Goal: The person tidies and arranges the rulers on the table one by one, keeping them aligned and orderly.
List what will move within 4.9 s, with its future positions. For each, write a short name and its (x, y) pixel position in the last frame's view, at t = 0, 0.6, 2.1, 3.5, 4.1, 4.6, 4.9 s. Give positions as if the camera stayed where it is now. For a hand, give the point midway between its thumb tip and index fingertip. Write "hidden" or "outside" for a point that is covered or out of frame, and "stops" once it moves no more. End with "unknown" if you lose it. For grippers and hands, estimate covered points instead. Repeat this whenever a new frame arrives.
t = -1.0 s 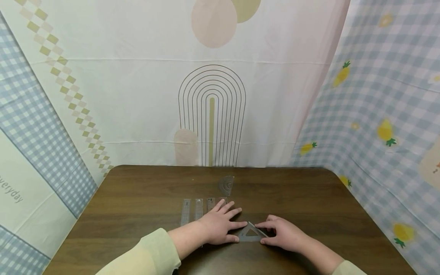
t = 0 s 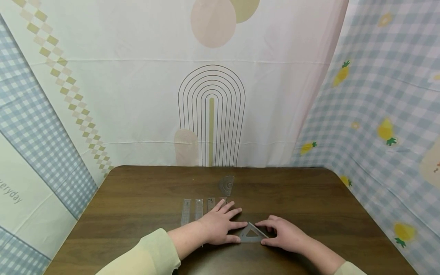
right hand: (259, 232) (261, 224) (248, 198) (234, 178) stops

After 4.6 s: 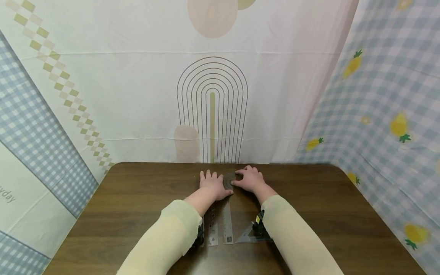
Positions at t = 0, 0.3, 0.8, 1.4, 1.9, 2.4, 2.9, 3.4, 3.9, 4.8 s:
clear semicircular protractor: (229, 182) (229, 181) (230, 181) (231, 181) (231, 180) (230, 180) (231, 180) (233, 180) (235, 180) (244, 190)
right hand: (235, 177) (235, 176) (236, 175) (239, 176) (237, 173) (236, 172) (238, 171) (240, 171) (242, 172) (254, 182)

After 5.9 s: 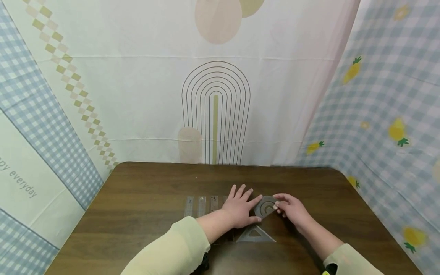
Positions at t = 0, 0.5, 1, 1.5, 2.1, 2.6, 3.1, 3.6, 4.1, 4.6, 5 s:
clear semicircular protractor: (265, 206) (274, 214) (282, 221) (287, 225) (288, 226) (289, 226) (289, 226) (289, 226) (289, 227) (291, 230) (292, 231)
right hand: (276, 199) (285, 207) (294, 213) (298, 217) (300, 219) (296, 220) (294, 224) (294, 224) (295, 226) (299, 231) (301, 234)

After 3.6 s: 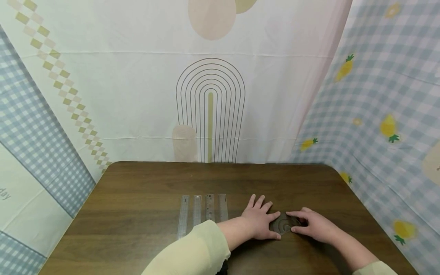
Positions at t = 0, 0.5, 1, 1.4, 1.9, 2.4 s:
right hand: (289, 221) (290, 223) (294, 228) (297, 230) stops

